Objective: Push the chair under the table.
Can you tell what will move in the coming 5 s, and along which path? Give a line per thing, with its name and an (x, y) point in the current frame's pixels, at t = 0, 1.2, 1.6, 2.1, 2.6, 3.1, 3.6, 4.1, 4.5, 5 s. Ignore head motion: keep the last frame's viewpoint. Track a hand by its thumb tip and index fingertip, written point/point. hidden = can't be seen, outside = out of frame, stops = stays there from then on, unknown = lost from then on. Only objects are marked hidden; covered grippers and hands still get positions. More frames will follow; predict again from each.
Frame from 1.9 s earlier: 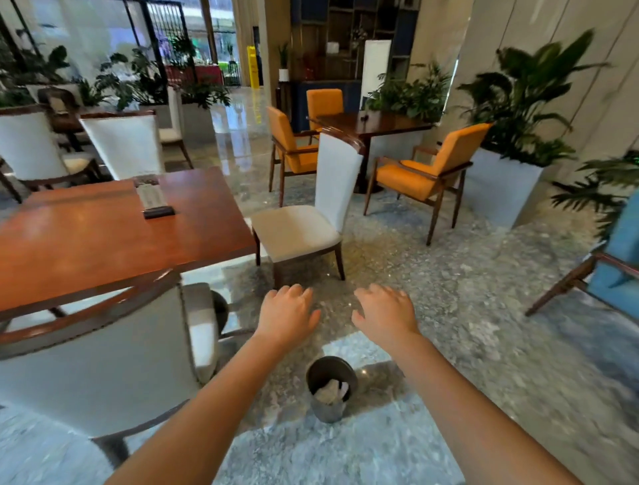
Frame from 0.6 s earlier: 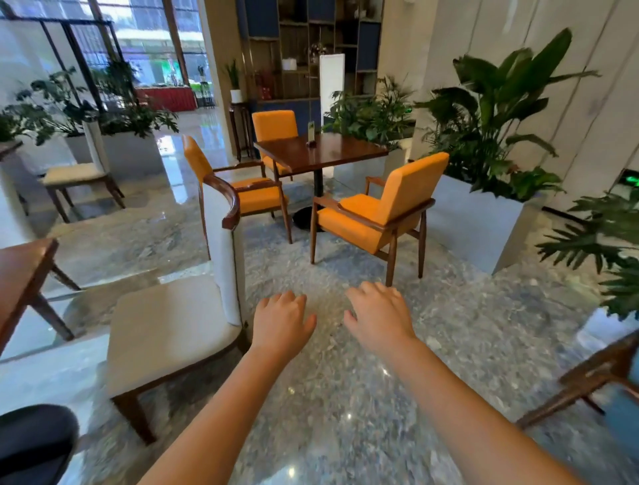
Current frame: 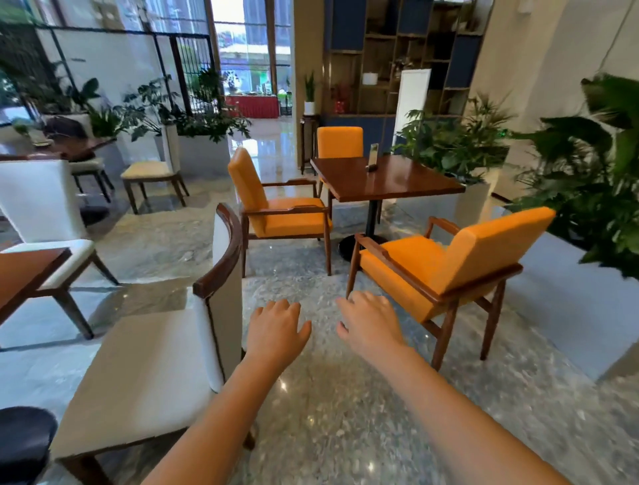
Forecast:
white chair with wooden trim: (185, 340) (185, 340) (198, 341) (197, 344) (168, 354) (123, 368) (103, 371) (100, 367) (90, 391) (90, 391)
left hand: (312, 308)/(300, 297) (261, 231)/(249, 233) (244, 247)/(232, 251) (240, 254)/(228, 252) (202, 258)/(189, 257) (132, 273)/(116, 272) (104, 277)/(85, 274) (104, 267)/(88, 269) (138, 226)/(128, 227) (175, 187)/(164, 188)
right hand: (337, 307)/(337, 290) (270, 219)/(258, 212) (252, 237)/(236, 230) (244, 235)/(235, 231) (211, 239)/(201, 235) (154, 249)/(141, 245) (130, 251)/(115, 248) (120, 247)/(110, 246) (149, 224)/(145, 220) (185, 190)/(180, 186)

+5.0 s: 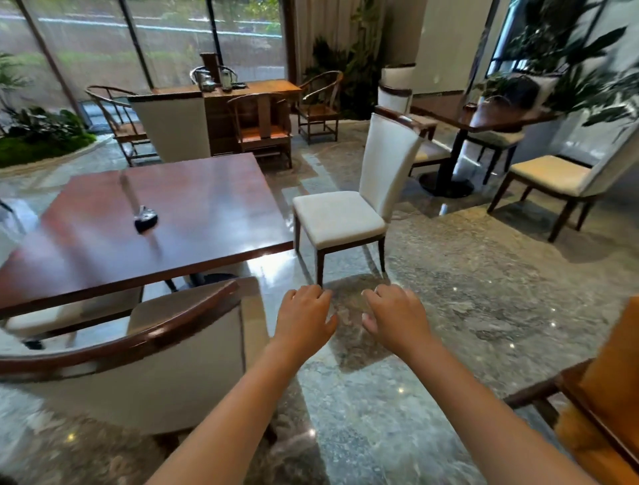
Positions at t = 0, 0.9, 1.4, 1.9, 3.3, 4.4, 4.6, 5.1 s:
white chair with wooden trim: (361, 198) (361, 198) (361, 198) (361, 198) (361, 198) (371, 182) (369, 181) (355, 179)
left hand: (346, 306)/(338, 289) (466, 185)/(461, 176) (502, 162)/(493, 160) (483, 133)/(475, 131) (415, 115)/(406, 116) (408, 126)/(406, 126) (403, 127)/(400, 127) (384, 134)/(381, 134)
right hand: (375, 318)/(378, 302) (485, 191)/(485, 183) (518, 161)/(518, 157) (494, 131)/(492, 128) (410, 116)/(402, 111) (396, 125)/(394, 122) (391, 126)/(389, 123) (375, 125)/(370, 124)

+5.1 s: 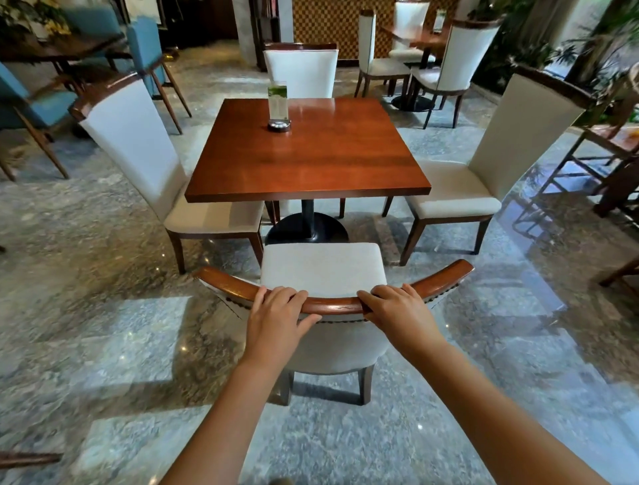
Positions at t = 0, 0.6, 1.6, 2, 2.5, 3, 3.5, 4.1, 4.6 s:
white chair with wooden trim: (332, 322) (324, 296) (320, 274) (318, 262) (321, 255) (319, 255) (413, 188) stops
left hand: (315, 319)/(302, 298) (298, 264)/(288, 247) (296, 232)/(286, 218) (295, 218)/(286, 205) (302, 208)/(293, 197) (313, 206)/(301, 190) (448, 190)/(436, 186) (588, 152)/(572, 148) outside
right hand: (366, 307)/(358, 285) (349, 264)/(342, 246) (335, 231)/(333, 222) (334, 217)/(329, 208) (338, 206)/(335, 197) (346, 211)/(345, 194) (468, 193)/(467, 187) (604, 161)/(605, 158) outside

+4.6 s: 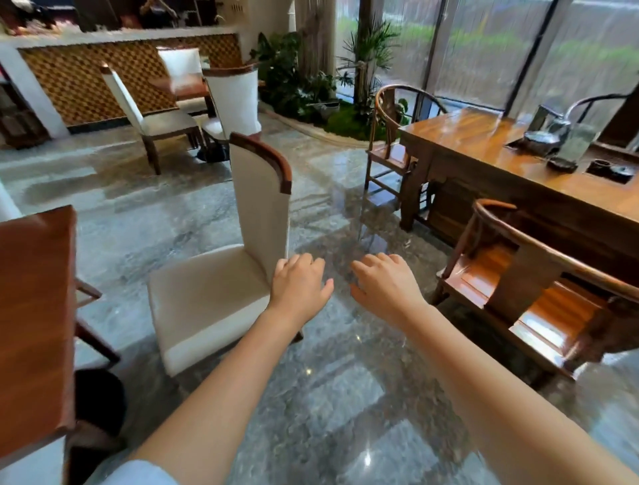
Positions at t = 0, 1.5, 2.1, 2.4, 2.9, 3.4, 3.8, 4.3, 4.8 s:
white chair with wooden trim: (238, 262) (238, 262) (238, 262) (249, 252) (246, 256) (218, 266) (190, 277) (178, 282) (176, 283)
left hand: (330, 273)/(319, 264) (305, 141)/(291, 139) (283, 151)/(269, 153) (283, 164)/(274, 163) (279, 169)/(270, 163) (245, 179)/(234, 173) (212, 189)/(199, 183) (194, 196)/(180, 189) (199, 193)/(186, 189)
right hand: (357, 291)/(365, 284) (306, 131)/(294, 125) (279, 143)/(262, 139) (267, 146)/(257, 147) (260, 150)/(253, 149) (227, 157)/(219, 157) (196, 166)/(184, 165) (184, 174)/(172, 168) (182, 170)/(172, 170)

